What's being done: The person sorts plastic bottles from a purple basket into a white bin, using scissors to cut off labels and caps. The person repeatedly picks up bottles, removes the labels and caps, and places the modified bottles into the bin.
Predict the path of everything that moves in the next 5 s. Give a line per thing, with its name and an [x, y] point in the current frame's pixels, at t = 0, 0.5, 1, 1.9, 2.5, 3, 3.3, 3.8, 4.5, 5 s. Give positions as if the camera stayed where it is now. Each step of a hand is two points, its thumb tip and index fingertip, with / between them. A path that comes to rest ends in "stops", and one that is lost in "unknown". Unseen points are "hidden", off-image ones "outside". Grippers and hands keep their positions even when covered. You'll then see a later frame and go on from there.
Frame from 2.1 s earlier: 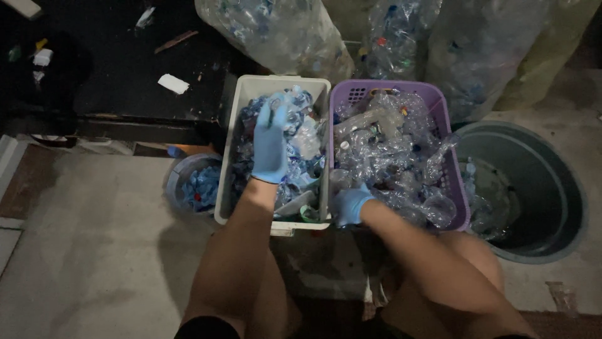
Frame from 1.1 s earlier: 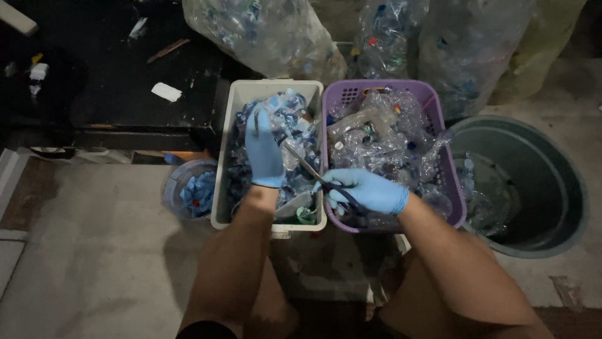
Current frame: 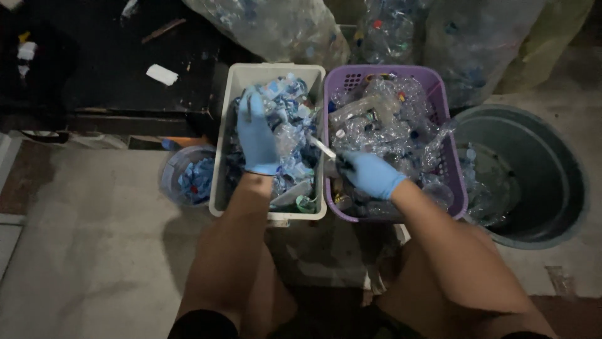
dark-handled scissors: [335, 157] [310, 187] hidden hidden hidden hidden hidden hidden hidden hidden
crumpled clear plastic bottle: [280, 132] [289, 138] [332, 152] [343, 147] [344, 147] [342, 149] [343, 155] [346, 146] [342, 156] [342, 150]
left hand: [265, 95]/[260, 89] [267, 96]/[263, 93] [328, 121]/[328, 106] [339, 144]/[336, 143] [349, 151]/[334, 144] [340, 149]/[334, 152] [332, 151]/[331, 155] [344, 150]/[339, 142] [328, 149]/[328, 155] [331, 143]/[327, 142]
right hand: [344, 176]/[343, 166] [329, 192]/[331, 192] [329, 146]/[324, 141] [348, 138]/[344, 144] [354, 134]/[352, 145] [348, 142]/[356, 158] [348, 141]/[351, 156] [355, 133]/[356, 150] [349, 140]/[351, 154] [350, 135]/[350, 147]

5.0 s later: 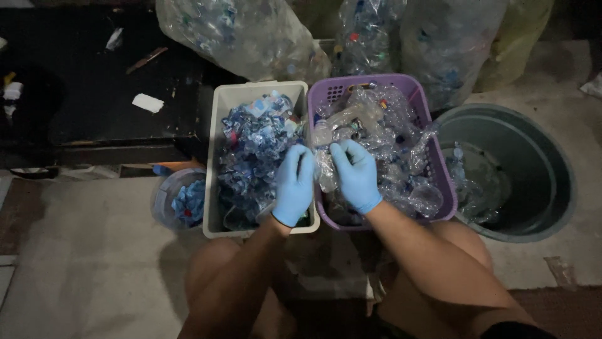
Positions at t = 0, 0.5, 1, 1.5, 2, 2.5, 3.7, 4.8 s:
left hand: [313, 156]/[310, 155] [329, 171]/[326, 166] [316, 157]/[316, 165] [314, 153]/[309, 151] [319, 156]/[315, 156] [321, 159]/[314, 174] [319, 155]/[314, 154] [263, 135]/[262, 137]
right hand: [331, 146]/[332, 158] [322, 150]/[328, 164] [325, 151]/[326, 160] [324, 148]/[324, 152] [323, 151]/[322, 152] [323, 149]/[327, 160] [316, 157]/[318, 147] [326, 148]/[325, 146]

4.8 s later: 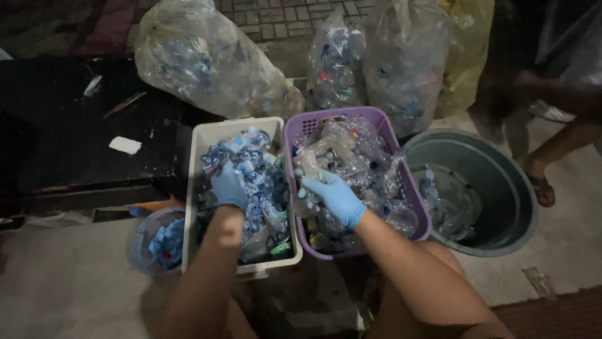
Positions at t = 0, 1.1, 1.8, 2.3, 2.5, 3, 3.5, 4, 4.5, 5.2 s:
crumpled clear plastic bottle: [306, 186] [288, 207] [285, 218] [284, 215] [282, 214] [279, 214] [285, 234] [283, 217] [291, 211] [378, 141]
left hand: [242, 169]/[241, 171] [283, 193]/[282, 187] [263, 183]/[258, 167] [280, 175]/[276, 179] [269, 173]/[268, 190] [268, 178]/[264, 192] [260, 180]/[261, 196] [284, 178]/[276, 199] [286, 185]/[283, 197] [320, 198]/[315, 186]
right hand: [300, 178]/[300, 176] [285, 226]/[294, 226] [293, 234]/[287, 235] [272, 230]/[287, 238] [283, 229]/[295, 228] [281, 225]/[288, 222] [287, 219]/[289, 251] [280, 227]/[296, 231] [288, 232]/[301, 232] [387, 153]/[393, 159]

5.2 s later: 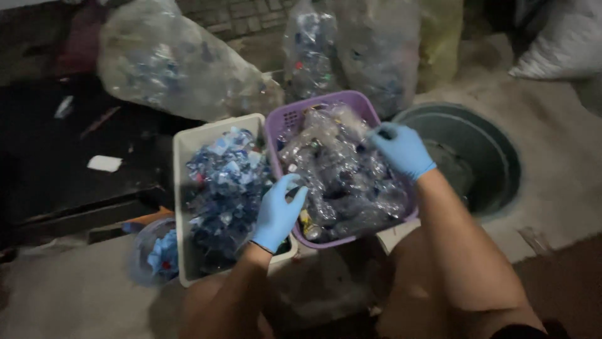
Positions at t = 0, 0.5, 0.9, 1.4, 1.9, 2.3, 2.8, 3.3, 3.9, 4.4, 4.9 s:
crumpled clear plastic bottle: [356, 124] [440, 135] [455, 178] [439, 191] hidden hidden hidden hidden hidden hidden hidden
clear plastic bottle with blue label: hidden hidden hidden hidden hidden hidden [293, 200] [289, 167] [268, 180] [266, 192] [257, 193]
left hand: [305, 190]/[299, 178] [335, 195]/[332, 185] [347, 206]/[343, 196] [352, 223]/[344, 215] [353, 244]/[345, 234] [334, 251]/[326, 241] [298, 255]/[287, 251] [272, 225]/[263, 217] [252, 160]/[251, 157] [269, 165]/[259, 160] [244, 165]/[232, 166]
right hand: [366, 136]/[374, 140] [444, 146]/[443, 154] [462, 194]/[461, 192] [446, 192]/[449, 189] [387, 165]/[393, 167] [347, 191]/[349, 184] [297, 213]/[302, 196] [281, 178]/[289, 165] [287, 204]/[287, 184] [273, 231]/[273, 222] [267, 220]/[273, 210]

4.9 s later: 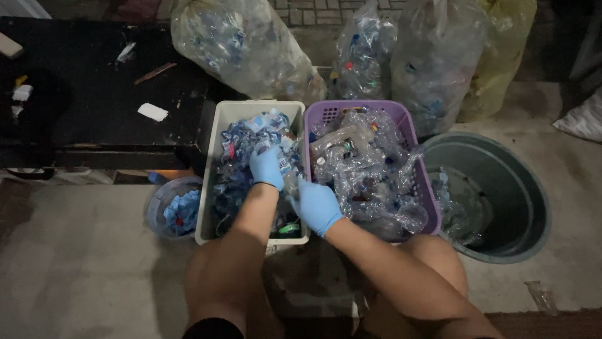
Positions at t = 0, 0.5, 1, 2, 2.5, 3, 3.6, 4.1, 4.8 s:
dark-handled scissors: hidden hidden hidden hidden [283, 208] [301, 167] [334, 165] [325, 190] [323, 191]
clear plastic bottle with blue label: [287, 173] [285, 169] [290, 148] [256, 164] [260, 161] [248, 147] [274, 156] [276, 158] [284, 163]
left hand: [280, 145]/[267, 144] [282, 142]/[267, 142] [292, 139]/[276, 126] [258, 140]/[249, 132] [258, 140]/[247, 130] [249, 139]/[245, 131] [272, 143]/[271, 140] [280, 139]/[280, 143] [290, 149]/[293, 138]
right hand: [293, 199]/[300, 192] [292, 200]/[297, 196] [293, 178]/[297, 171] [273, 217]/[281, 200] [273, 225]/[275, 223] [289, 179]/[292, 165] [329, 189]/[332, 162] [337, 220]/[316, 202] [341, 217]/[318, 203]

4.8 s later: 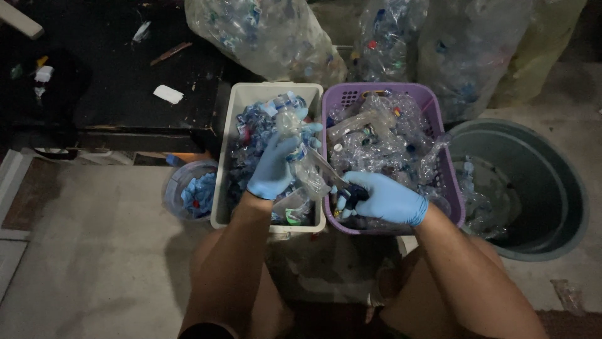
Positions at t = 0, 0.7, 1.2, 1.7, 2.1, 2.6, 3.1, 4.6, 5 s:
dark-handled scissors: [339, 182] [338, 181] [338, 181] [338, 176] [344, 172] [308, 197] hidden hidden hidden
clear plastic bottle with blue label: [298, 152] [298, 150] [298, 150] [298, 150] [287, 143] [284, 142] [284, 142] [326, 157] [322, 153]
left hand: [305, 137]/[309, 125] [301, 132]/[309, 122] [301, 132]/[312, 123] [306, 132]/[306, 120] [296, 137]/[294, 128] [284, 125]/[279, 123] [282, 126]/[290, 109] [326, 155]/[318, 141] [319, 153]/[310, 138]
right hand: [357, 209]/[333, 194] [360, 206]/[335, 193] [357, 206]/[334, 193] [355, 204]/[340, 192] [355, 197]/[345, 187] [314, 215]/[316, 212] [316, 185]/[321, 185] [348, 148]/[345, 146] [357, 140]/[354, 133]

